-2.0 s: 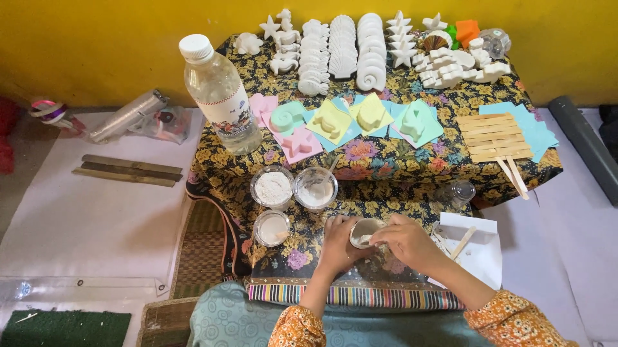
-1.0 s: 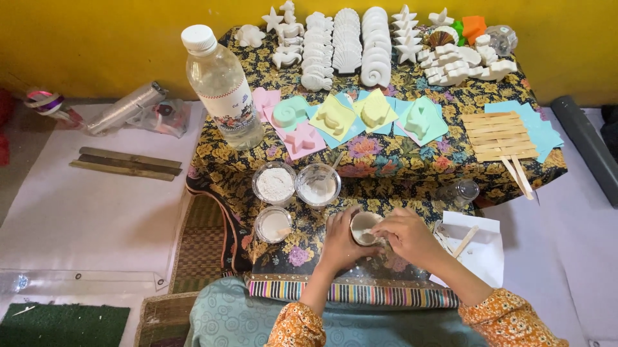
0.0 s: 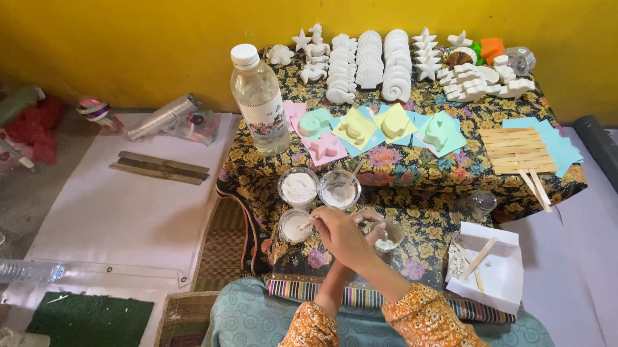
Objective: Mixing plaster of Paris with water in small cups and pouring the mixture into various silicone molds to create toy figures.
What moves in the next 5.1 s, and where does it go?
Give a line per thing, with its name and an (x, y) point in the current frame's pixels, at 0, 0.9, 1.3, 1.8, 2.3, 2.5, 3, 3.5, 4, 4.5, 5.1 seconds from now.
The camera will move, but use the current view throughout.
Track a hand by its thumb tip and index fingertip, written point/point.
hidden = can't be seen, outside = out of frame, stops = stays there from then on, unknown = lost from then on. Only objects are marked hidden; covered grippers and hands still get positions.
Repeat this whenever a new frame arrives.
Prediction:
plaster-coated mixing cup: (387, 237) (387, 238) (385, 240) (387, 240) (387, 239) (387, 240) (388, 238) (385, 239) (370, 242) (372, 238) (385, 238)
plaster-coated mixing spoon: hidden (375, 226) (376, 227) (377, 227) (377, 227) (377, 228) (380, 228) (376, 233) hidden hidden (393, 237)
small wooden stick: (306, 225) (400, 236) (390, 238) (395, 244) (394, 243) (402, 237) (400, 236) (403, 242) (355, 217) (306, 232) (306, 232)
left hand: (379, 230)/(378, 218) (384, 221)/(384, 218) (380, 219)/(378, 215) (379, 220)/(379, 215) (377, 220)/(375, 217) (377, 223)/(377, 219) (381, 225)/(381, 219) (376, 230)/(374, 224) (366, 253)/(375, 225) (387, 259)/(374, 236) (398, 255)/(382, 229)
right hand: (312, 217)/(311, 219) (424, 248)/(416, 240) (399, 244)/(393, 240) (407, 248)/(399, 243) (414, 251)/(404, 242) (420, 242)/(413, 234) (410, 242)/(404, 236) (434, 251)/(421, 242) (378, 213)/(374, 210) (369, 227)/(369, 210) (401, 234)/(408, 241)

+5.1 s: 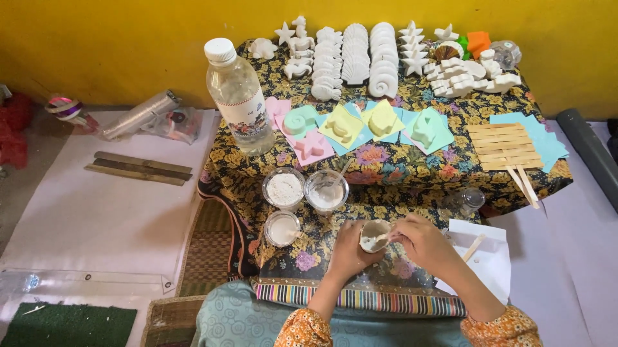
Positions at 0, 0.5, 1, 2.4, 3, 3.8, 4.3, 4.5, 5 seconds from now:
plaster-coated mixing spoon: (382, 237) (379, 244) (385, 243) (376, 240) (390, 236) (406, 245) (390, 234) stops
left hand: (388, 254)/(371, 228) (387, 256)/(369, 221) (383, 256)/(370, 222) (387, 257)/(370, 218) (386, 257)/(369, 218) (393, 260)/(390, 228) (398, 258)/(385, 223) (395, 257)/(385, 222) (395, 252)/(382, 216)
right hand: (391, 233)/(398, 240) (389, 241)/(385, 247) (390, 252)/(394, 251) (377, 240)/(385, 252) (388, 232)/(397, 244) (425, 258)/(417, 252) (402, 236)/(403, 246) (405, 242)/(408, 253) (402, 236)/(405, 248)

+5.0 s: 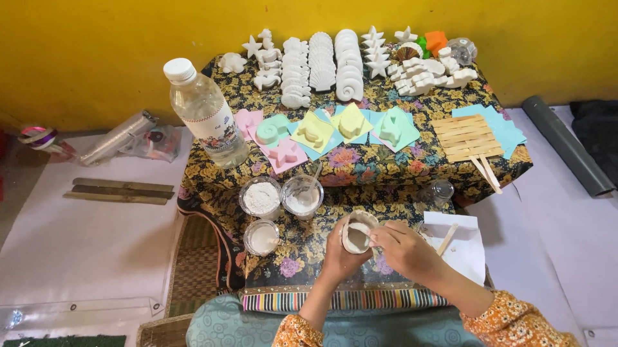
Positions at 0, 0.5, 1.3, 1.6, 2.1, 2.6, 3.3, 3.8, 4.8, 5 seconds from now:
plaster-coated mixing cup: (358, 234) (364, 237) (361, 243) (361, 243) (362, 247) (363, 234) (354, 239) (359, 242) (358, 238) (359, 235)
plaster-coated mixing spoon: (366, 229) (380, 230) (369, 242) (367, 232) (365, 236) (379, 236) (361, 241) (371, 232) (366, 243) (374, 236)
left hand: (374, 249)/(359, 215) (375, 249)/(363, 217) (378, 247)/(357, 218) (377, 248)/(360, 217) (378, 254)/(363, 221) (362, 235)/(347, 209) (375, 254)/(354, 209) (376, 250)/(356, 208) (370, 245)/(354, 208) (368, 233)/(345, 210)
right hand: (375, 233)/(378, 244) (394, 242)/(386, 239) (379, 242)/(377, 237) (371, 234)/(370, 233) (381, 251)/(373, 247) (381, 231)/(385, 241) (373, 238)/(373, 249) (374, 226)/(380, 239) (376, 235)/(380, 245) (375, 235)/(386, 243)

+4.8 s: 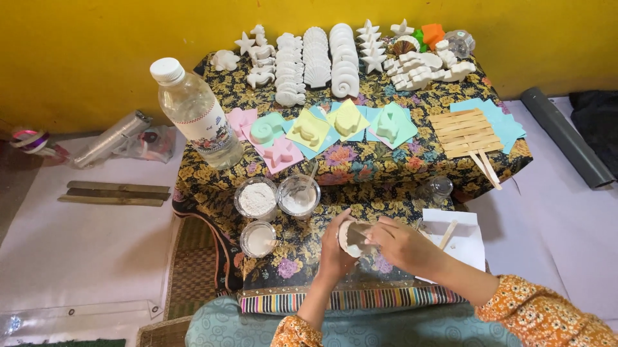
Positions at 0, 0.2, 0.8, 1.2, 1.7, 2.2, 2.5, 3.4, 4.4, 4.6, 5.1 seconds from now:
plaster-coated mixing spoon: (363, 244) (371, 236) (374, 225) (363, 250) (355, 251) (366, 237) (376, 243) (365, 245) (354, 235) (363, 247) (368, 237)
left hand: (367, 245)/(350, 208) (365, 232)/(341, 210) (370, 244)/(349, 208) (377, 259)/(356, 212) (374, 262)/(356, 209) (373, 251)/(355, 210) (364, 231)/(337, 207) (367, 249)/(337, 209) (368, 246)/(337, 201) (361, 238)/(322, 208) (367, 239)/(328, 207)
right hand: (373, 236)/(377, 246) (372, 236)/(384, 243) (375, 226)/(381, 236) (378, 258)/(377, 257) (367, 260)/(366, 263) (378, 248)/(375, 246) (377, 250)/(379, 247) (383, 249)/(376, 249) (360, 243)/(369, 246) (370, 241)/(380, 250) (377, 235)/(381, 244)

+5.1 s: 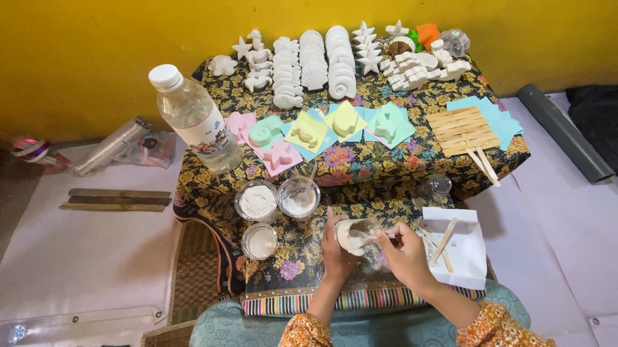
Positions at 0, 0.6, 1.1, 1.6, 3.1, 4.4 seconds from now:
plaster-coated mixing cup: (355, 236) (341, 232) (332, 228) (332, 224) (333, 232) (366, 244)
plaster-coated mixing spoon: (370, 237) (347, 233) (340, 226) (333, 217) (334, 229) (385, 256)
pink starfish silicone mold: (278, 157) (278, 157) (268, 163) (243, 146) (375, 242) (378, 235)
left hand: (369, 239)/(329, 208) (363, 243)/(343, 216) (351, 236)/(336, 216) (348, 233)/(333, 211) (352, 235)/(330, 219) (358, 235)/(352, 221)
right hand: (378, 235)/(383, 244) (348, 244)/(350, 217) (282, 185)/(262, 154) (259, 153)/(256, 141) (382, 254)/(399, 236) (386, 259)/(386, 263)

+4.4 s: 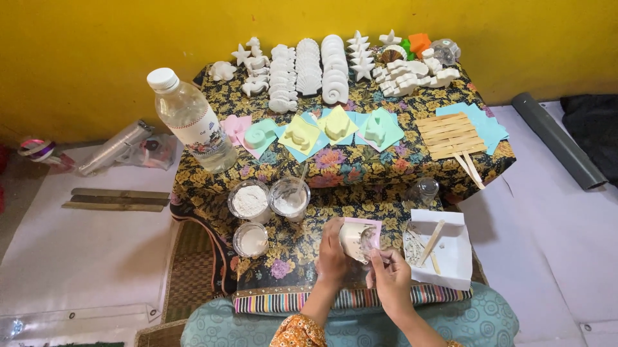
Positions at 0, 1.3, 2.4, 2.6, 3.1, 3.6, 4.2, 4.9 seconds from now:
plaster-coated mixing cup: (355, 241) (329, 227) (334, 229) stops
plaster-coated mixing spoon: (373, 253) (381, 232) (368, 230) stops
left hand: (348, 233)/(342, 219) (346, 238)/(324, 218) stops
right hand: (373, 255)/(373, 260) (396, 227)/(393, 227) (373, 227)/(370, 227) (370, 226)/(368, 226) (371, 228)/(370, 227) (378, 238)/(370, 227) (380, 240)/(372, 231) (384, 237)/(374, 228)

